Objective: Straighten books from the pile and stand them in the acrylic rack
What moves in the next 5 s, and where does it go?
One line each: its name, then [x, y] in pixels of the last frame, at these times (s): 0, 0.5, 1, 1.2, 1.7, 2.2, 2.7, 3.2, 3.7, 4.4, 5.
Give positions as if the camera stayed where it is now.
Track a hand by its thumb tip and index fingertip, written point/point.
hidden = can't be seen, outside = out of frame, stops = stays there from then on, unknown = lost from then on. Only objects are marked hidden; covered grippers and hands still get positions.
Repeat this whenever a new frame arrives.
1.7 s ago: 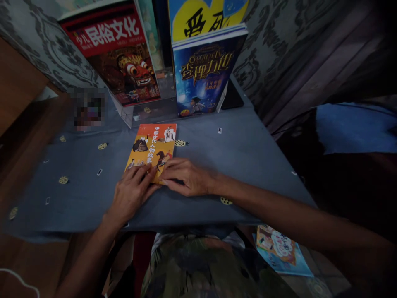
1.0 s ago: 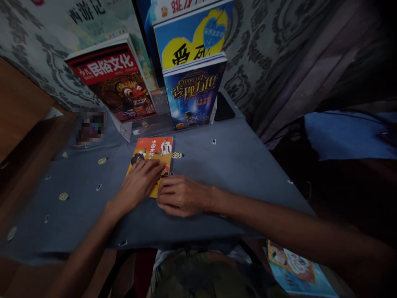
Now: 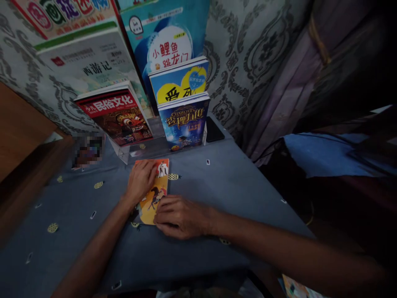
left hand: [155, 166]/[158, 163] [150, 166]/[154, 162] [160, 171]/[170, 162] [161, 171]/[169, 162] [159, 171]/[168, 163] [160, 172]/[168, 164] [160, 174]/[167, 166] [160, 177]/[168, 171] [160, 186]/[168, 177] [160, 194]/[169, 185] [157, 210]/[169, 197]
right hand: [156, 225]/[157, 228] [162, 190]/[158, 189] [171, 173]/[161, 164] [171, 172]/[162, 164] [173, 171]/[163, 165] [174, 173]/[161, 166] [174, 176]/[161, 169] [174, 179]/[160, 173] [175, 186]/[160, 180] [176, 193]/[160, 189] [178, 209]/[159, 203]

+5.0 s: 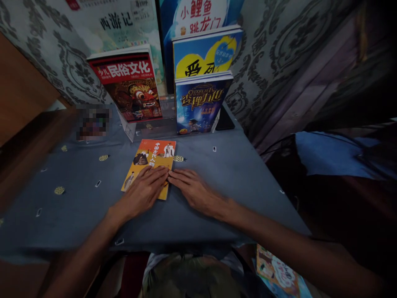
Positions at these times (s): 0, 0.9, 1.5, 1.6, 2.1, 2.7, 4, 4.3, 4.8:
left hand: [162, 185]/[174, 175] [157, 212]/[169, 194] [156, 212]/[166, 197] [156, 212]/[166, 198] [153, 215]/[163, 198] [145, 213]/[153, 197] [126, 204]/[129, 189] stops
right hand: [181, 187]/[163, 179] [180, 206]/[161, 201] [178, 206]/[161, 202] [178, 206]/[161, 202] [173, 206]/[157, 203] [160, 205]/[145, 203] [130, 195]/[122, 190] [130, 193]/[122, 187] [137, 167]/[133, 159]

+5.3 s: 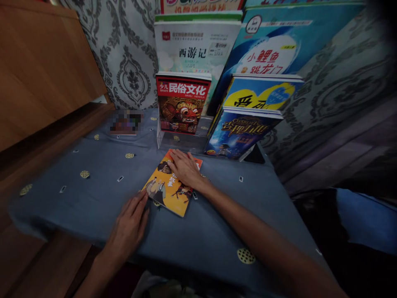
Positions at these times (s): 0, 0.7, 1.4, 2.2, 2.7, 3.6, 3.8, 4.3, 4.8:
orange and yellow illustrated book: [174, 180] [174, 180] [180, 183] [182, 182] [182, 182] [209, 191] [210, 195] [210, 193] [213, 192]
left hand: [147, 209]/[152, 193] [164, 200]/[162, 206] [174, 165]/[173, 159] [170, 159]/[167, 159] unknown
right hand: [168, 163]/[168, 153] [175, 165]/[172, 157] [189, 187]/[190, 171] [190, 187]/[188, 170] [194, 181]/[202, 161] [227, 192]/[231, 165] [225, 199]/[229, 169] [229, 202]/[243, 172] [233, 201]/[242, 170]

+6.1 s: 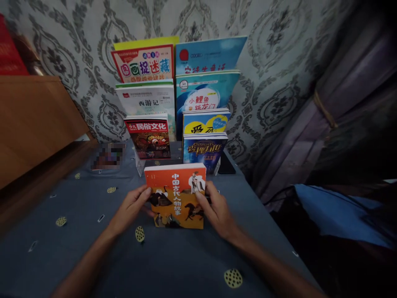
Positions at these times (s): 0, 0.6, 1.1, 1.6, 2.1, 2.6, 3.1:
orange and yellow illustrated book: [177, 199] [159, 175] [148, 171] [147, 143] [152, 149] [153, 156] [153, 157]
left hand: [155, 187]/[163, 193] [136, 165]/[145, 171] [126, 160]/[136, 166] [117, 137]/[129, 139] [128, 143]/[137, 146] [135, 147]/[135, 150] [136, 149]/[136, 150]
right hand: [197, 191]/[194, 191] [176, 169]/[179, 173] [163, 165]/[165, 166] [165, 142]/[165, 140] [166, 147]/[164, 145] [166, 154]/[169, 154] [169, 155]/[170, 157]

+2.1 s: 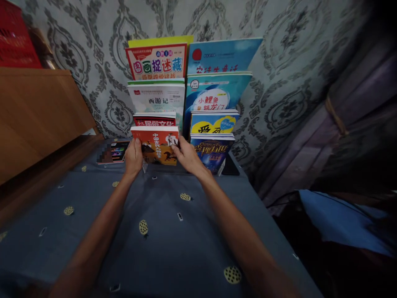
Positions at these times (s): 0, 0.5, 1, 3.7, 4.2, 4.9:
black book with colorful pictures: [114, 152] [114, 152] [114, 152] [112, 154] [112, 173] [123, 202]
left hand: [137, 139]/[144, 142] [141, 144]/[141, 146] [143, 145]/[142, 146] [127, 159]/[125, 155] [117, 164]/[115, 159] [128, 194]/[128, 183]
right hand: [172, 145]/[171, 143] [172, 152]/[175, 152] [175, 153]/[175, 155] unknown

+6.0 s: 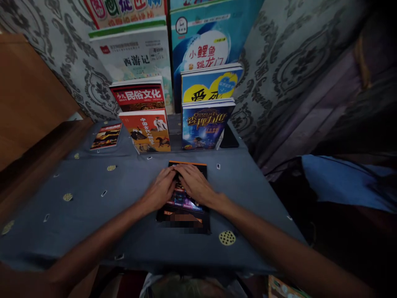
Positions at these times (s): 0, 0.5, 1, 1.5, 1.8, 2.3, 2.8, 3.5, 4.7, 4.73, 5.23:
black book with colorful pictures: [185, 195] [188, 190] [189, 191] [189, 189] [190, 190] [190, 190] [189, 189] [189, 189] [190, 191] [190, 191] [194, 189]
left hand: [173, 179]/[181, 173] [173, 175]/[178, 170] [173, 176]/[179, 168] [174, 174]/[180, 168] [175, 174]/[179, 168] [171, 170]/[177, 165] [173, 173]/[178, 167] [170, 181]/[177, 174] [205, 193]/[212, 181] [205, 195]/[212, 183] [207, 231]/[223, 214]
right hand: [180, 177]/[170, 169] [179, 175]/[170, 167] [180, 175]/[172, 164] [197, 170]/[191, 162] [201, 165]/[192, 160] [204, 162]/[194, 158] [205, 161]/[195, 157] [204, 163]/[195, 158] [205, 153]/[198, 158] stops

